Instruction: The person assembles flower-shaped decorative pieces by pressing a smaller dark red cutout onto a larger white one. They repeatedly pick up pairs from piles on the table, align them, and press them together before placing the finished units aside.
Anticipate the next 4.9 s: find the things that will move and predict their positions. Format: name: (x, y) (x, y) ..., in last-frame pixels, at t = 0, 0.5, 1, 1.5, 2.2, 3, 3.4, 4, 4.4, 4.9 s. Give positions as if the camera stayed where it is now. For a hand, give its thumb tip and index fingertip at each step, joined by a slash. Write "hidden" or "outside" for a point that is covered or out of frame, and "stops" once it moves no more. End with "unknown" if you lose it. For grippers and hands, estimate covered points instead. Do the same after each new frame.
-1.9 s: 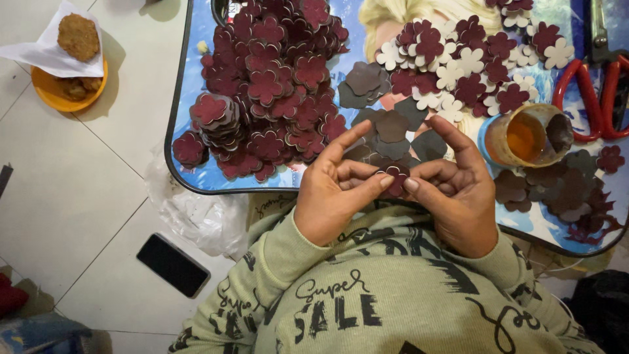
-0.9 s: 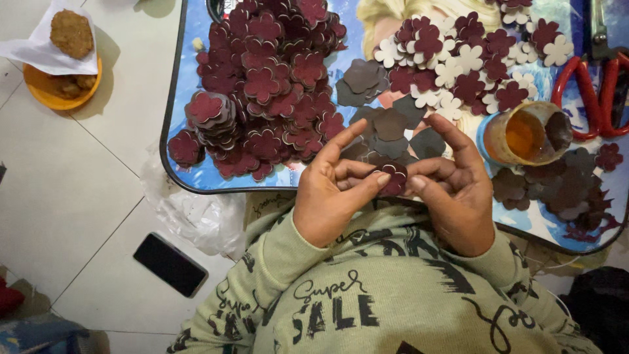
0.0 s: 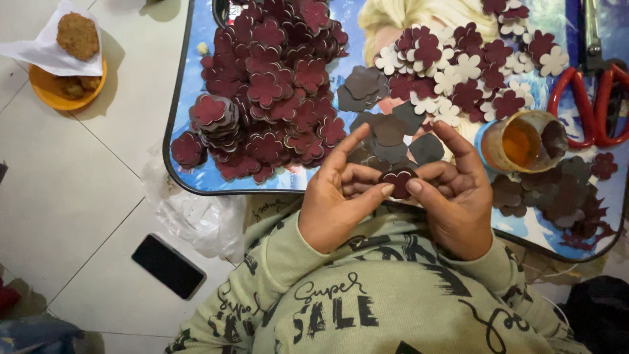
layered dark red flower: (398, 183) (402, 183) (408, 191) (171, 139) (179, 143) (187, 147) stops
small red flower cutout with white back: (445, 110) (445, 110) (445, 110) (445, 110) (445, 110) (445, 110) (445, 110) (445, 110) (444, 123) (442, 140)
left hand: (388, 190)/(363, 126) (397, 198)/(378, 127) (393, 208)/(389, 134) (165, 141)/(126, 120) (216, 152)/(183, 123) (204, 171)/(160, 144) (371, 137)/(377, 114) (431, 126)/(436, 98) (444, 133)/(453, 104) (438, 137)/(450, 106)
right hand: (415, 183)/(438, 126) (416, 182)/(443, 126) (425, 190)/(443, 128) (428, 161)/(440, 113) (416, 164)/(433, 110) (473, 196)/(475, 154) (503, 165)/(537, 148) (468, 173)/(516, 146) (471, 173)/(513, 149) (475, 197)/(511, 186)

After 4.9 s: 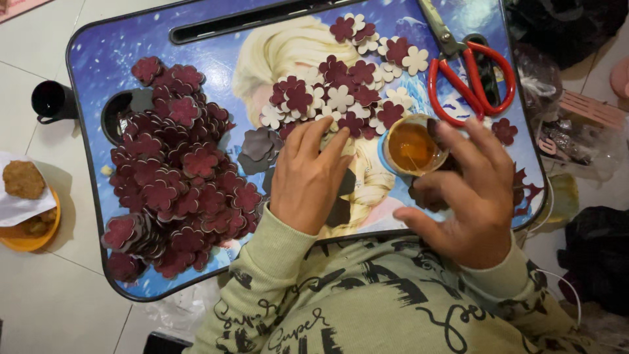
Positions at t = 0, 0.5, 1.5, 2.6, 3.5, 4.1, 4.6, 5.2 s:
small red flower cutout with white back: (346, 166) (351, 183) (344, 209) (331, 218) (324, 212) (331, 232) (326, 238) (325, 239)
larger dark brown flower cutout: hidden hidden hidden hidden (262, 187) (305, 223) (313, 237) (313, 240)
left hand: (348, 161)/(343, 131) (339, 185)/(332, 153) (327, 213)/(306, 159) (307, 193)/(298, 188) (248, 182)/(250, 172) (287, 227)/(265, 178) (298, 235)/(274, 183) (294, 231)/(274, 182)
right hand: (393, 211)/(425, 186) (387, 210)/(377, 198) (376, 217)/(355, 212) (351, 215)/(345, 177) (337, 203)/(329, 155) (351, 221)/(344, 171) (342, 228)/(331, 179) (339, 229)/(330, 179)

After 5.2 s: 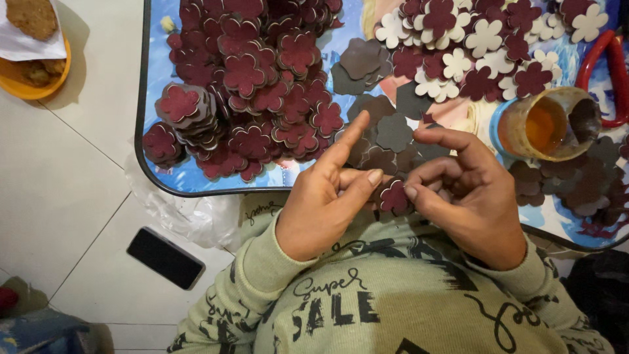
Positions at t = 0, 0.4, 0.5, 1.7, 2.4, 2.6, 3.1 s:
left hand: (376, 177)/(361, 116) (389, 199)/(358, 117) (386, 192)/(355, 113) (368, 178)/(346, 117) (383, 198)/(350, 118) stops
right hand: (414, 192)/(423, 135) (412, 190)/(422, 134) (412, 189)/(425, 134) (418, 187)/(429, 128) (414, 191)/(425, 131) (414, 190)/(426, 129) (435, 172)/(438, 125)

